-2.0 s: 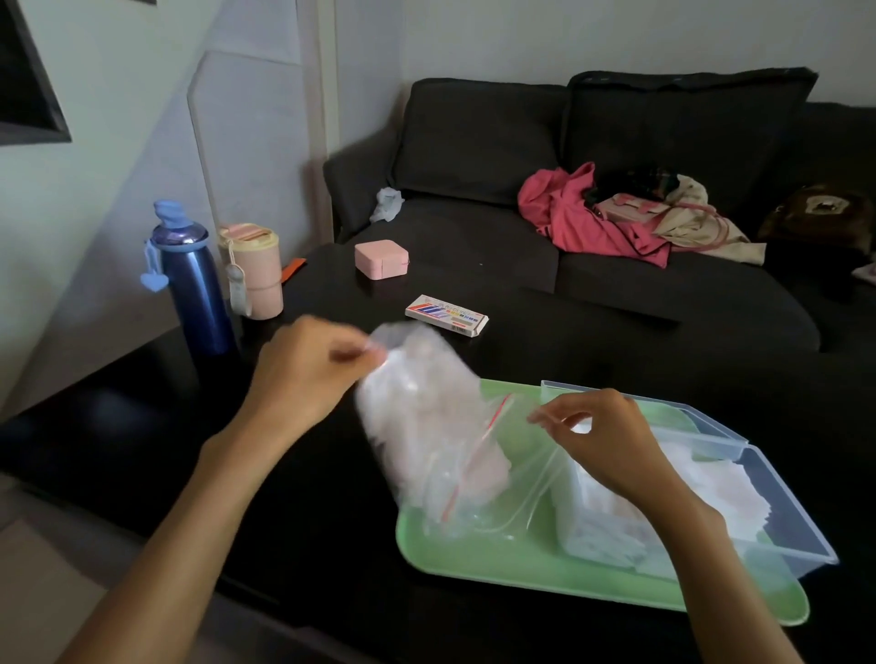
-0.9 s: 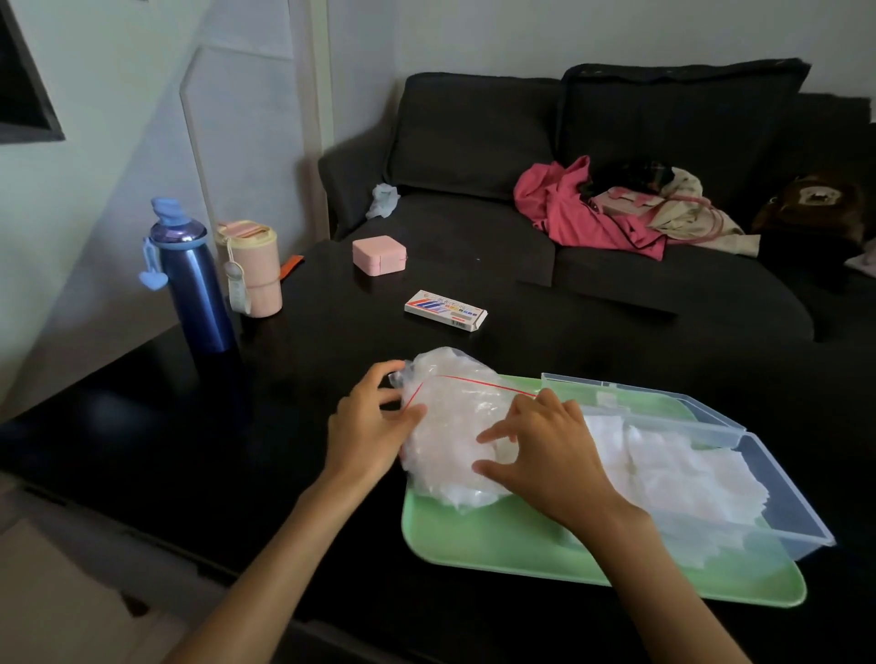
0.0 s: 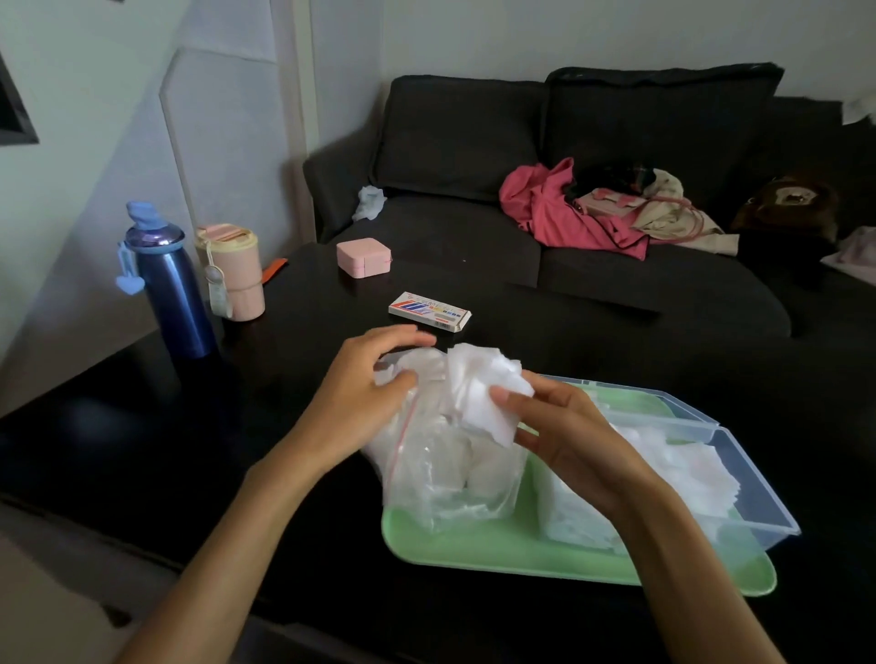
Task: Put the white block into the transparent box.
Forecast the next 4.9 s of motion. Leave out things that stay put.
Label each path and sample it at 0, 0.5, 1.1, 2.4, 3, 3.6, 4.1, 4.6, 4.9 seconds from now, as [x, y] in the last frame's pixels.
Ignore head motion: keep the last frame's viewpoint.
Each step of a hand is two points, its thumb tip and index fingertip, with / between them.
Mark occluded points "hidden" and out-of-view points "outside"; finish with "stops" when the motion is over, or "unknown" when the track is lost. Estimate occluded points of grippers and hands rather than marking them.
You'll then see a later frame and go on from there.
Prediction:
stack of white cotton pads: [487, 387] [473, 369] [483, 385] [710, 413] [719, 477] [724, 500] [723, 504] [720, 513] [719, 518]
left hand: [420, 372]/[443, 341] [457, 358]/[468, 366] [459, 369]/[480, 384] [706, 397]/[688, 398] [660, 496]/[656, 461] stops
right hand: [491, 393]/[471, 381] [485, 369]/[498, 358] [491, 381]/[494, 355] [722, 415]/[706, 389] [721, 468]/[712, 452] [712, 484]/[678, 471] [724, 480]/[699, 492] [747, 476]/[713, 518] [744, 491]/[712, 526]

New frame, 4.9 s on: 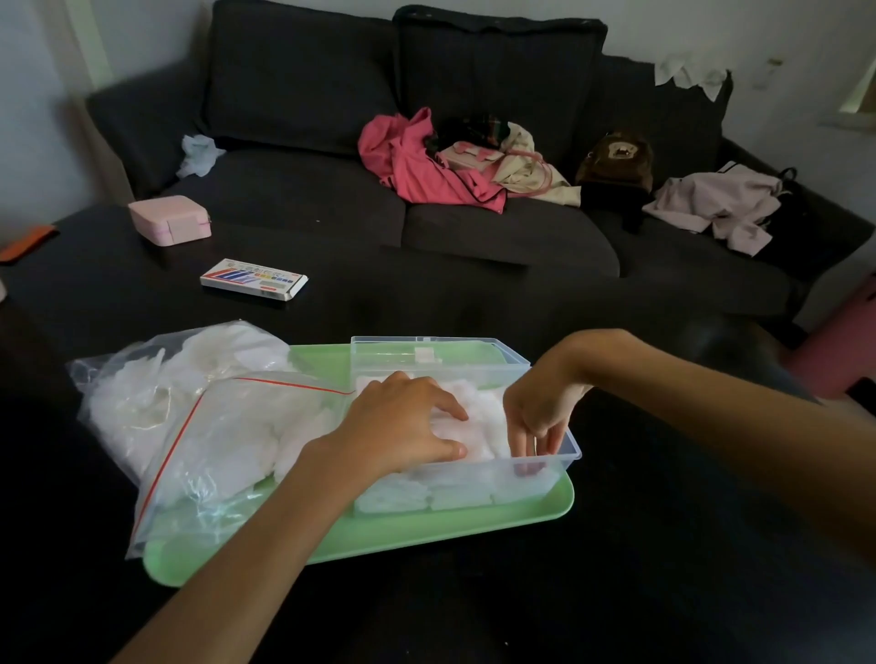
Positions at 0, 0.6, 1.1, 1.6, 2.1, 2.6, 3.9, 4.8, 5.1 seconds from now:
clear zip bag of cotton pads: [205, 429] [205, 429] [221, 412] [199, 445] [200, 441] [174, 462] [195, 448] stops
stack of white cotton pads: hidden hidden hidden hidden hidden [262, 422] [301, 369] [297, 326] [339, 394]
white cotton pad: hidden hidden hidden hidden hidden hidden hidden [408, 338] [356, 373]
left hand: [471, 441]/[474, 410] [199, 485]/[141, 475] [154, 403]/[183, 386] [132, 447]/[162, 404] [190, 510]/[171, 416] [190, 362]/[217, 392] [286, 361]/[302, 370] [283, 317]/[284, 313] [329, 362]/[349, 356]
right hand: [543, 426]/[522, 464] [317, 403]/[297, 407] [264, 404]/[282, 372] [220, 476]/[229, 443] [232, 530]/[226, 501] [254, 454]/[259, 403] [304, 362]/[318, 341] [438, 321]/[426, 331] [371, 336]/[362, 338]

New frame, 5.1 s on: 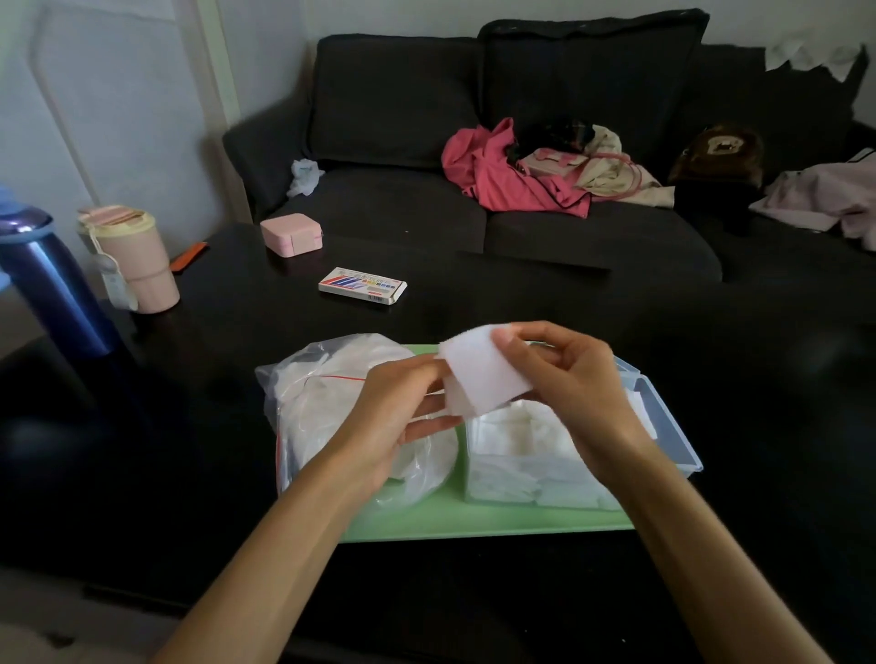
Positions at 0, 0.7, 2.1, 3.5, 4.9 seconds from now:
clear zip bag of cotton pads: [356, 422] [356, 422] [356, 422] [335, 413] [323, 418]
stack of white cotton pads: [463, 386] [571, 349] [616, 445] hidden hidden
left hand: [455, 357]/[471, 353] [550, 348]/[563, 355] [567, 428]/[588, 424] [300, 407]/[313, 411] [515, 413]/[523, 404]
right hand: [500, 334]/[491, 336] [576, 343]/[562, 340] [632, 451]/[616, 444] [332, 430]/[360, 414] [545, 391]/[540, 378]

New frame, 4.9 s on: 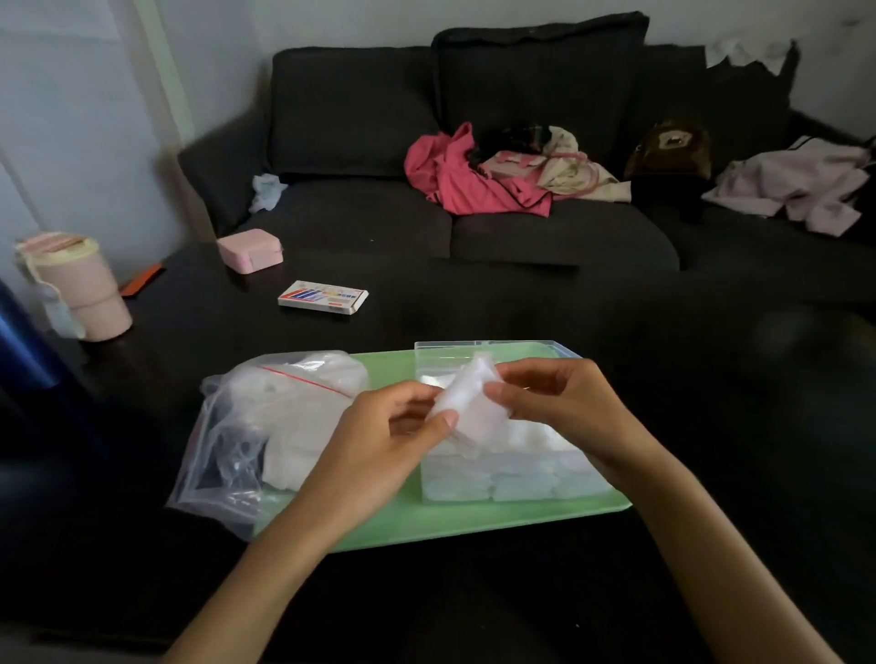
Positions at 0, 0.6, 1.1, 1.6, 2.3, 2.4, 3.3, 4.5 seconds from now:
clear zip bag of cotton pads: [274, 435] [274, 435] [274, 435] [274, 435] [298, 446] [303, 446] [274, 454] [308, 443]
stack of white cotton pads: [471, 401] [565, 392] [565, 408] [561, 411] hidden hidden hidden hidden
left hand: [456, 412]/[463, 403] [552, 366]/[549, 367] [556, 375]/[547, 364] [552, 393]/[541, 367] [255, 403]/[245, 367] [264, 406]/[262, 396] [207, 425]/[262, 396] [286, 404]/[280, 366]
right hand: [486, 389]/[481, 376] [581, 373]/[592, 361] [582, 414]/[562, 383] [571, 415]/[558, 387] [339, 438]/[357, 380] [361, 442]/[352, 392] [341, 424]/[313, 424] [333, 396]/[328, 392]

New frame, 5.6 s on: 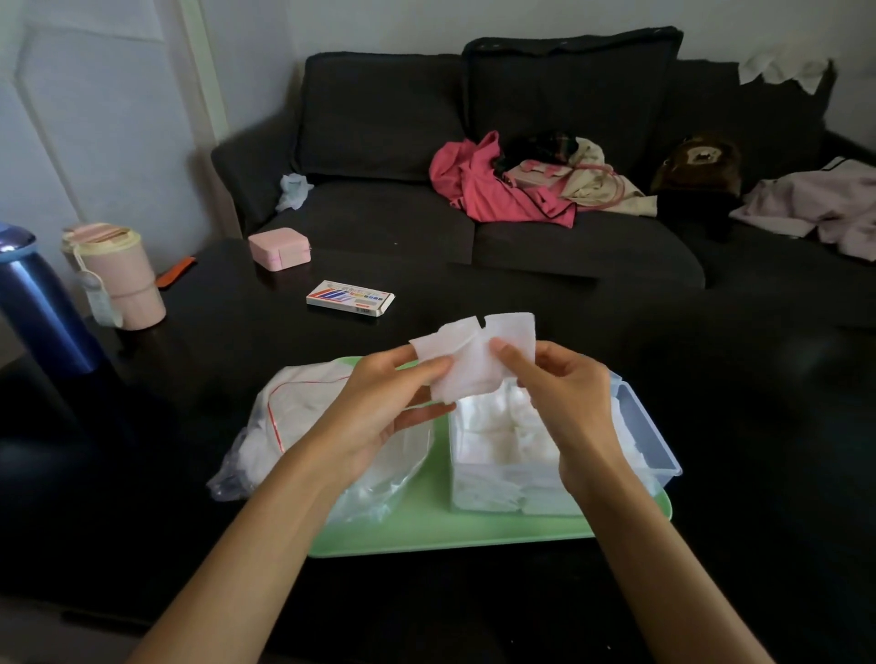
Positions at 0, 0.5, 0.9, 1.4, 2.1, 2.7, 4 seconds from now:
stack of white cotton pads: [468, 372] [465, 392] [450, 545] [450, 545] [450, 545] [450, 545] [448, 532]
white cotton pad: [511, 338] [512, 348] [535, 356] [634, 398] [621, 436] hidden hidden
thin stack of white cotton pads: [443, 342] [443, 341] [467, 328] [521, 341] [530, 388] [569, 382] hidden
left hand: [453, 355]/[460, 348] [443, 352]/[452, 360] [460, 335]/[469, 339] [524, 358]/[519, 349] [509, 368]/[518, 365] [557, 357]/[561, 349] [431, 572]/[450, 512]
right hand: [498, 335]/[500, 351] [510, 347]/[497, 356] [539, 356]/[536, 350] [629, 398]/[620, 398] [600, 467]/[611, 443] [584, 383]/[587, 354] [459, 527]/[453, 516]

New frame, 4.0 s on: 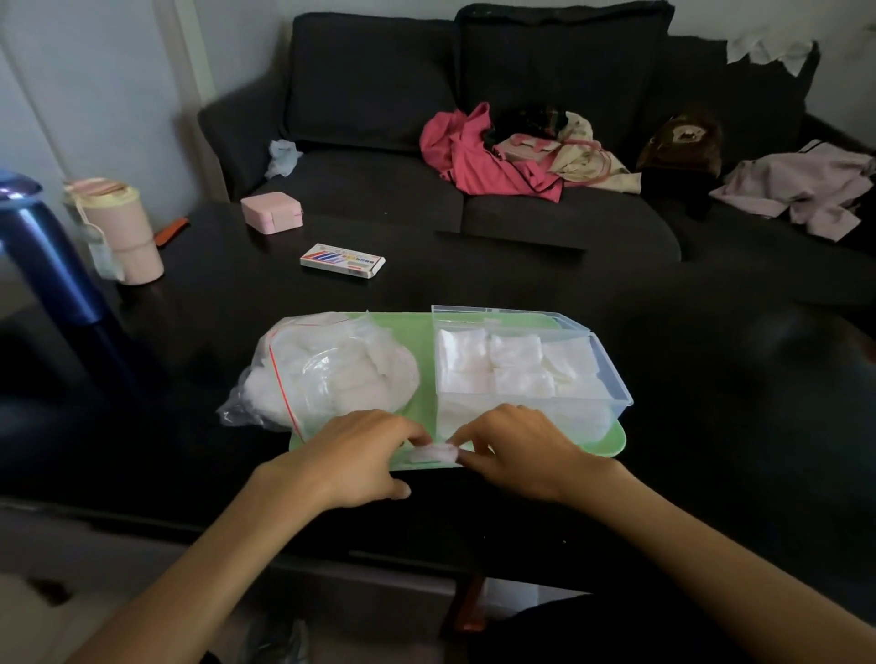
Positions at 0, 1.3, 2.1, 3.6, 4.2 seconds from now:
clear zip bag of cotton pads: [322, 372] [322, 372] [332, 380] [323, 384] [302, 389]
stack of white cotton pads: [433, 453] [566, 358] hidden hidden hidden
left hand: [417, 483]/[434, 437] [561, 348]/[559, 321] [309, 344]/[340, 326] [285, 364]/[268, 351] [283, 427]/[270, 357]
right hand: [442, 446]/[437, 441] [567, 361]/[568, 347] [385, 352]/[380, 351] [335, 409]/[362, 344] [321, 378]/[320, 363]

